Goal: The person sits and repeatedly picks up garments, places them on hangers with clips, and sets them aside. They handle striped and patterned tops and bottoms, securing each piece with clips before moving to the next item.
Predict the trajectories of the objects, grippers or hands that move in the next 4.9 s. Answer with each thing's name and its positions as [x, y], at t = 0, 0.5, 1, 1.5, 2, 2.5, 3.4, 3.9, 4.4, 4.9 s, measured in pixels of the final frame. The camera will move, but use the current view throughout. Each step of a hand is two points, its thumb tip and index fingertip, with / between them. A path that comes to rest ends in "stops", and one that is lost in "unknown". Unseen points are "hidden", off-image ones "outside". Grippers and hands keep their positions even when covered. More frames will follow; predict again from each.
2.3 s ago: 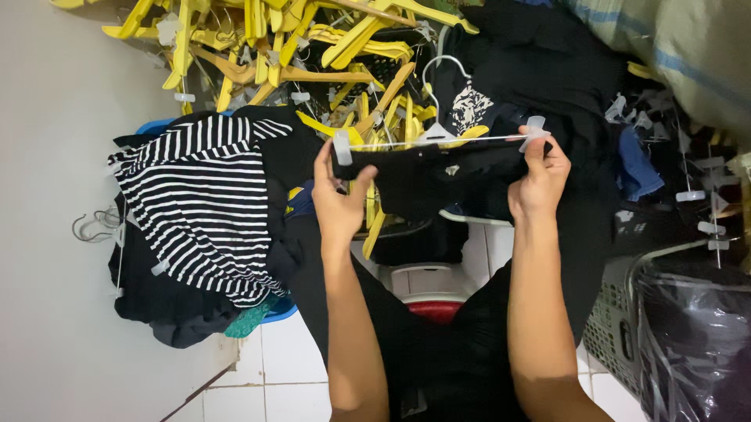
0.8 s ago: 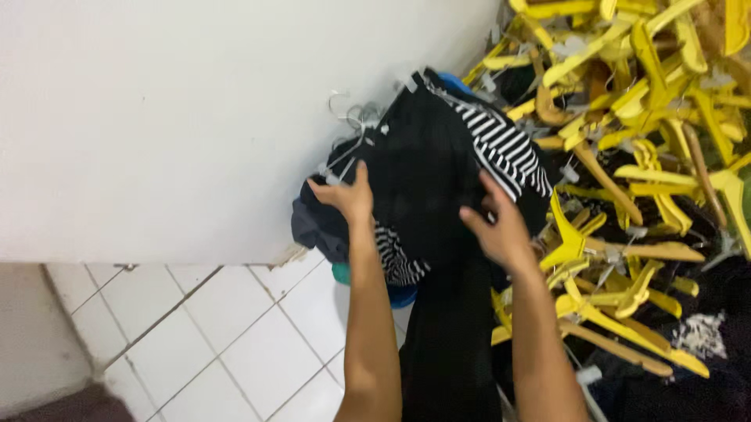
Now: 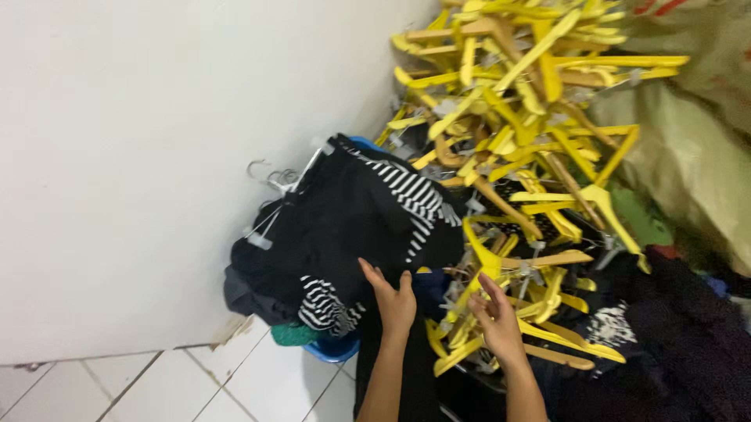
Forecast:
metal hanger with white clips: hidden hidden hidden hidden hidden hidden hidden hidden [508, 305] [543, 304]
yellow wooden hanger: [522, 326] [522, 326] [522, 326] [514, 320] [505, 323] [506, 321] [518, 323] [526, 323] [547, 329] [547, 329]
left hand: [408, 272]/[359, 258] [541, 326]/[517, 290] [530, 350]/[519, 324] [523, 338]/[511, 314] [496, 320]/[487, 303] [500, 326]/[494, 311] [493, 326]/[496, 316] [493, 327]/[499, 319] [492, 326]/[497, 319] [514, 324]/[511, 313]
right hand: [472, 301]/[482, 274] [572, 355]/[589, 334] [579, 366]/[595, 354] [573, 356]/[592, 343] [502, 315]/[515, 299] [510, 318]/[506, 310] [499, 325]/[494, 319] [503, 313]/[500, 311] [502, 298]/[496, 294] [522, 335]/[519, 332]

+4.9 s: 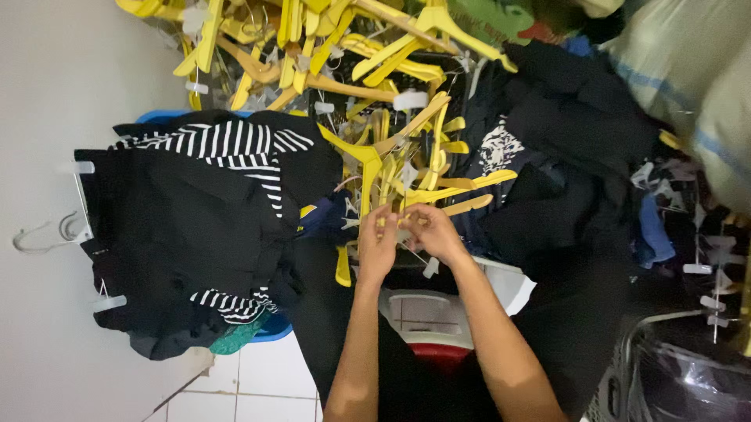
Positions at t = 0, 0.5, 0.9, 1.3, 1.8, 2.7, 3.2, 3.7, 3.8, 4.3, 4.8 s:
black garment: [546, 199] [546, 199] [546, 199] [546, 199] [540, 204] [456, 238] [457, 271] [474, 239] [491, 232] [488, 206] [459, 274]
metal hanger with white clips: [407, 182] [470, 214] [520, 233] [515, 226] [524, 231] [536, 274] [507, 299] [529, 282] [548, 283] [575, 269] [563, 275]
left hand: [391, 218]/[386, 208] [475, 221]/[479, 212] [516, 242]/[510, 223] [523, 224]/[490, 202] [524, 225]/[507, 207] [419, 213]/[410, 197] [465, 243]/[467, 231] [473, 261]/[459, 216] [450, 254]/[443, 222] [411, 216]/[409, 204] [459, 262]/[454, 244]
right hand: [404, 223]/[401, 221] [471, 259]/[466, 246] [567, 207]/[540, 206] [545, 203]/[550, 188] [561, 210]/[544, 206] [567, 218]/[536, 200] [485, 247]/[480, 222] [514, 232]/[519, 234] [558, 224]/[565, 228] [573, 206]/[599, 197] [467, 257]/[470, 243]

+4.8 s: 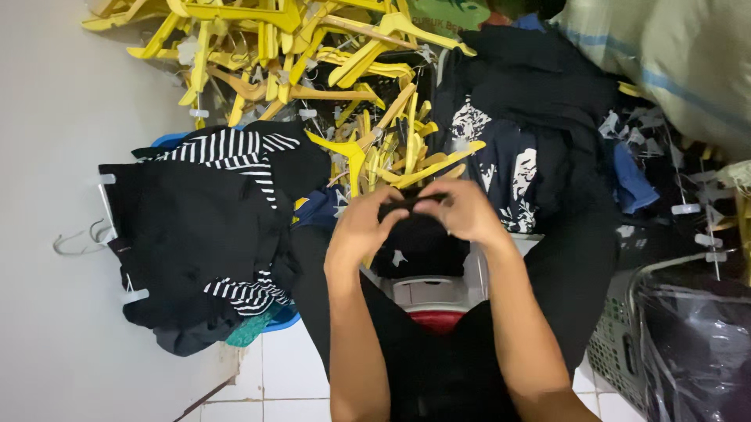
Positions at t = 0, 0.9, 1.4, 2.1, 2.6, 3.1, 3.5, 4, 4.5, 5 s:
black garment: [420, 234] [424, 219] [427, 238] [420, 236] [419, 230] [415, 231] [414, 232] [414, 234] [409, 223] [413, 226]
metal hanger with white clips: [503, 213] [476, 222] [485, 205] [473, 198] [473, 186] [460, 197] [456, 196] [442, 200] [426, 181] [424, 186]
left hand: [403, 213]/[399, 199] [392, 194]/[384, 187] [424, 250]/[425, 210] [408, 206]/[401, 194] [393, 215]/[387, 208] [385, 211]/[389, 199] [381, 218]/[393, 202] [381, 221]/[392, 203] [365, 198]/[370, 184] [373, 201]/[379, 188]
right hand: [416, 212]/[418, 200] [463, 166]/[456, 168] [563, 152]/[534, 153] [412, 203]/[405, 178] [444, 184]/[437, 169] [420, 198]/[426, 187] [417, 201]/[426, 195] [407, 210]/[415, 201] [425, 205]/[428, 199] [416, 196]/[421, 190]

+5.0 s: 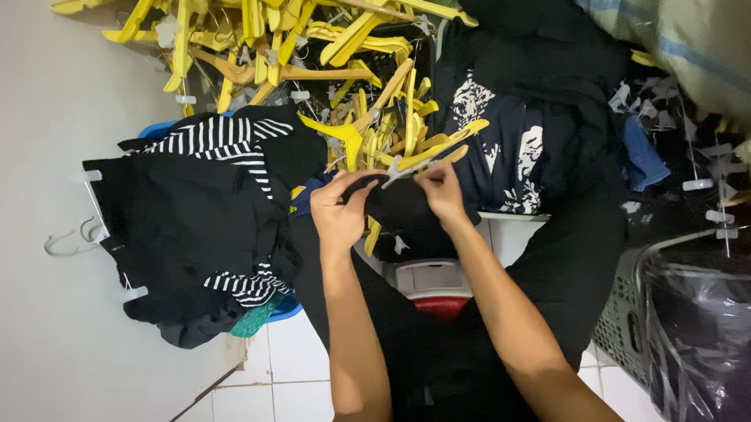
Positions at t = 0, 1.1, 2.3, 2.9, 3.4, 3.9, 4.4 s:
black garment: [413, 211] [395, 210] [404, 202] [423, 223] stops
metal hanger with white clips: [425, 166] [415, 172] [404, 167] [380, 193] [372, 198] [368, 200] [366, 209]
left hand: [370, 186]/[375, 172] [337, 173]/[333, 164] [303, 178]/[287, 171] [443, 179]/[441, 162] [416, 180]/[424, 173] [409, 184]/[419, 175] [421, 171]/[413, 173]
right hand: [416, 177]/[422, 170] [406, 198]/[414, 194] [468, 152]/[468, 169] [440, 166]/[443, 170] [445, 158]/[437, 175] [438, 171]/[432, 159] [426, 177]/[426, 154]

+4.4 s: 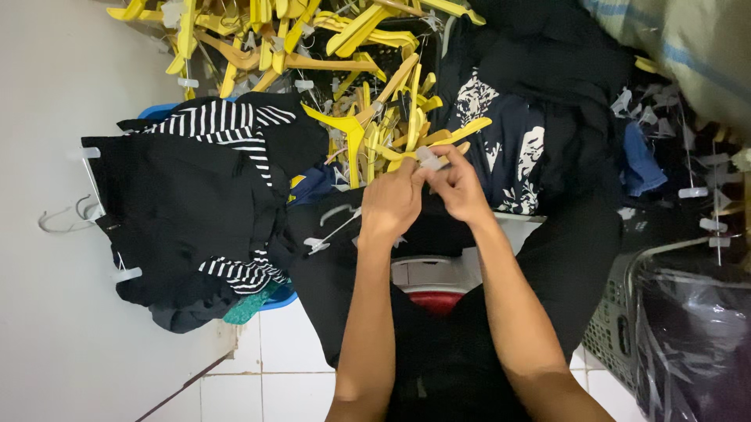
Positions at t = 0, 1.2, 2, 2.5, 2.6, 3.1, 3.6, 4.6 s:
black garment: [425, 217] [425, 218] [440, 216] [440, 219] [440, 219] [441, 220] [440, 221] [434, 223]
left hand: [422, 169]/[414, 170] [416, 163]/[412, 144] [444, 182]/[440, 160] [437, 170]/[439, 155] [436, 168]/[440, 157] [434, 176]/[430, 168] [436, 176]/[434, 169] [438, 179]/[432, 163]
right hand: [426, 175]/[428, 152] [444, 211]/[449, 190] [462, 189]/[459, 177] [452, 190]/[451, 183] [449, 193]/[447, 185] [449, 194]/[448, 184] [456, 183]/[455, 177] [432, 192]/[427, 153]

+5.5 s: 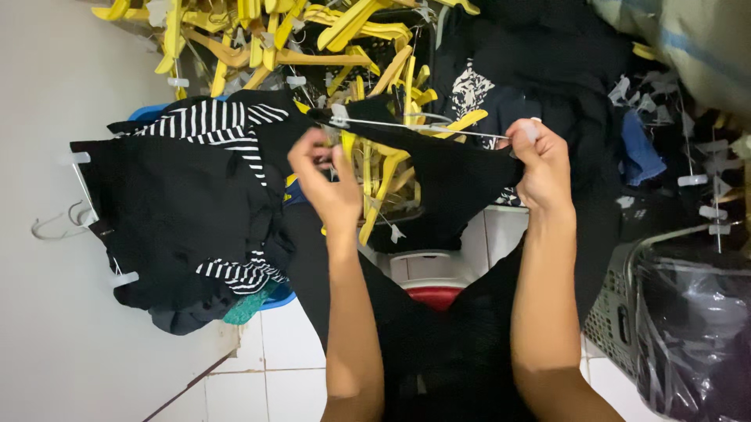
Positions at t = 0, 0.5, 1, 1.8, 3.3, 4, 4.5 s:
black garment: [446, 176] [428, 195] [409, 185] [399, 184] [170, 216] stops
metal hanger with white clips: [432, 129] [425, 149] [405, 148] [395, 123] [100, 233] stops
yellow wooden hanger: [399, 152] [399, 152] [399, 152] [399, 152] [399, 152] [387, 162] [402, 163]
left hand: [338, 151]/[320, 136] [331, 159]/[313, 148] [315, 162]/[315, 158] [280, 187]/[240, 166] [183, 250]/[188, 238] [352, 179]/[357, 169] [354, 178]/[364, 174]
right hand: [516, 128]/[509, 134] [515, 136]/[505, 142] [484, 148]/[483, 147] [476, 129]/[474, 136] [236, 222]/[229, 201] [404, 161]/[409, 138] [409, 138]/[419, 143]

